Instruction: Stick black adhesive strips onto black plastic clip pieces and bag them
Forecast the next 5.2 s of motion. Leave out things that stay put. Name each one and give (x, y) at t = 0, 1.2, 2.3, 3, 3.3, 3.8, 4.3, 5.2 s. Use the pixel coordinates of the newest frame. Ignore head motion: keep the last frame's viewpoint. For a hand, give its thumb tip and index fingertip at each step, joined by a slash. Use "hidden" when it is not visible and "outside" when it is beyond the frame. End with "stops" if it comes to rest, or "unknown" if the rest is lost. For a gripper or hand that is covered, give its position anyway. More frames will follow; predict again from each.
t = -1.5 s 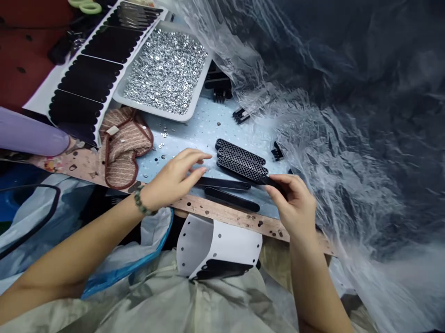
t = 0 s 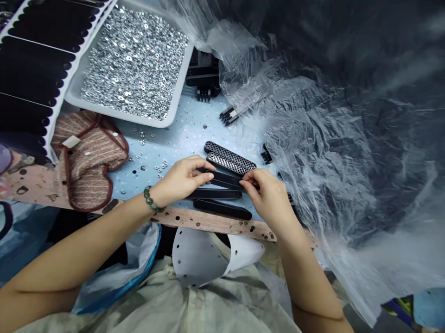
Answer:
white backing sheet with black strips: (217, 257) (223, 210) (217, 249) (217, 249) (217, 249) (217, 249) (217, 249) (238, 237)
black plastic clip piece: (230, 165) (230, 165) (212, 170) (225, 174) (225, 178) (223, 179) (226, 179) (219, 174)
black adhesive strip: (226, 179) (229, 192) hidden hidden hidden hidden hidden hidden
black adhesive strip: hidden (210, 224) (214, 171) (224, 173) (224, 177) (223, 178) (227, 178) (222, 174)
left hand: (216, 175)/(215, 172) (209, 238)/(203, 239) (198, 172)/(203, 166) (209, 170)/(209, 170) (211, 174)/(213, 171) (211, 176)/(211, 176) (212, 176)/(211, 174) (215, 257)/(216, 253)
right hand: (244, 181)/(244, 184) (222, 243)/(211, 235) (215, 178)/(213, 172) (229, 182)/(235, 174) (244, 179)/(242, 182) (242, 181)/(244, 183) (245, 181)/(252, 185) (263, 227)/(263, 220)

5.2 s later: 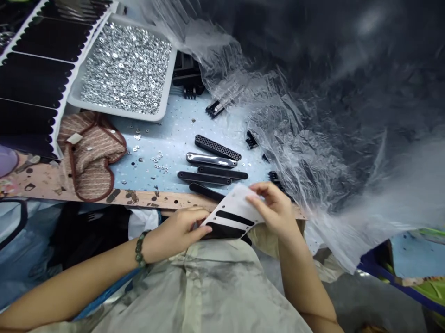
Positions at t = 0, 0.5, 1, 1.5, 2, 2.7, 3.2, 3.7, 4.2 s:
white backing sheet with black strips: (232, 214) (228, 203) (228, 203) (215, 230) stops
black plastic clip piece: (218, 148) (218, 148) (218, 148) (218, 148) (200, 146) (213, 151) stops
black adhesive strip: (227, 228) (220, 214) (228, 211) (221, 162) (199, 142) (211, 148) stops
left hand: (211, 229)/(212, 227) (213, 222)/(215, 225) (212, 222)/(210, 228) (188, 166)/(194, 160) (197, 147)/(204, 140) (199, 145)/(200, 145) (200, 149)/(204, 145) stops
right hand: (250, 198)/(250, 192) (221, 223)/(218, 212) (221, 225)/(216, 219) (247, 168)/(249, 162) (203, 146)/(201, 145) (228, 148)/(227, 147) (225, 145)/(224, 150) (219, 141)/(222, 147) (219, 141)/(223, 147)

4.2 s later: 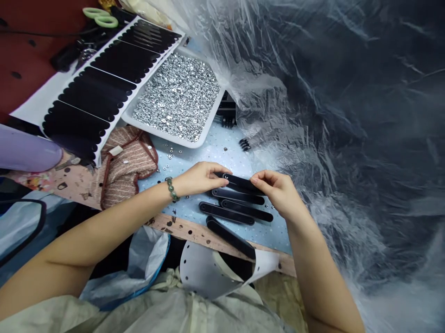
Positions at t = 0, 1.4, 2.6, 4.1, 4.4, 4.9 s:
black plastic clip piece: (238, 196) (238, 196) (236, 198) (227, 264) (228, 274) (235, 269)
left hand: (229, 182)/(233, 176) (231, 183)/(230, 182) (220, 201)/(219, 191) (228, 285)/(228, 245) (231, 290)/(234, 259) (236, 285)/(236, 254)
right hand: (251, 179)/(252, 184) (255, 192)/(260, 187) (268, 212)/(264, 203) (274, 277)/(269, 282) (277, 290)/(263, 282) (280, 279)/(268, 262)

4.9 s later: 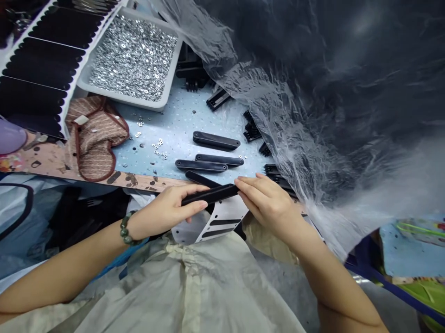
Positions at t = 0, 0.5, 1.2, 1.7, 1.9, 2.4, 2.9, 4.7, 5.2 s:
black plastic clip piece: (202, 166) (202, 166) (202, 166) (202, 166) (202, 166) (202, 166) (202, 166) (209, 183) (207, 180)
black plastic clip piece: (210, 195) (207, 200) (204, 188) (210, 181) (202, 181) (212, 183) (213, 146) stops
left hand: (209, 202)/(212, 190) (207, 209)/(212, 194) (206, 196)/(208, 184) (204, 193)/(203, 172) (199, 192)/(199, 170) (208, 197)/(205, 177) (210, 150)/(207, 141) (207, 203)/(209, 190) (208, 198)/(208, 188)
right hand: (247, 195)/(235, 184) (243, 199)/(229, 193) (235, 191)/(222, 179) (236, 174)/(242, 169) (242, 173)/(254, 159) (228, 178)/(226, 156) (254, 169)/(251, 161) (227, 177)/(231, 153) (254, 165)/(235, 148)

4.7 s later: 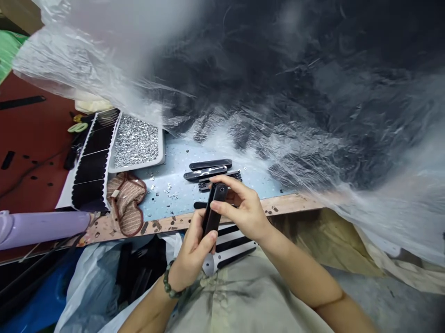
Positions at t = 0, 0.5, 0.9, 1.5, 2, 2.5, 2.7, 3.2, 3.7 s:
black plastic clip piece: (202, 205) (202, 205) (202, 205) (202, 205) (202, 205) (202, 205) (202, 205) (202, 205) (195, 220)
black plastic clip piece: (213, 209) (212, 207) (216, 208) (229, 195) (227, 194) (224, 189) (224, 189) (224, 189) (206, 201)
black plastic clip piece: (221, 180) (221, 180) (221, 180) (221, 180) (221, 180) (221, 180) (221, 180) (221, 180) (191, 195)
black plastic clip piece: (206, 173) (206, 173) (206, 173) (206, 173) (206, 173) (215, 170) (214, 170) (217, 170) (176, 190)
black plastic clip piece: (211, 164) (211, 164) (211, 164) (211, 164) (211, 164) (219, 162) (217, 162) (220, 162) (189, 172)
left hand: (213, 230)/(214, 217) (212, 225)/(212, 215) (221, 230)/(216, 209) (202, 217)/(206, 198) (221, 210)/(211, 172) (221, 207)/(215, 159) (222, 206)/(214, 161) (210, 179)/(212, 164) (171, 200)/(173, 181)
right hand: (211, 204)/(210, 181) (233, 184)/(216, 174) (220, 194)/(219, 178) (232, 189)/(241, 181) (234, 199)/(236, 188) (247, 197)/(243, 182) (247, 189)/(241, 178) (231, 192)/(228, 180) (202, 218)/(198, 201)

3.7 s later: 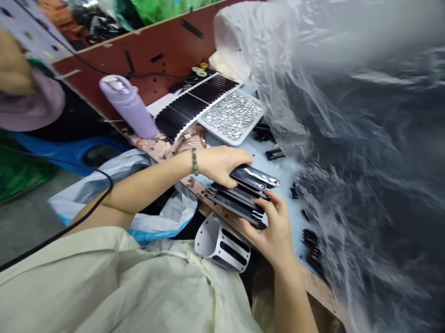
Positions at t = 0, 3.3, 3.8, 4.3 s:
blue and white woven sack: (125, 199) (74, 236) (103, 220) (80, 236)
left hand: (232, 182)/(244, 170) outside/(18, 223) (39, 196)/(48, 191) unknown

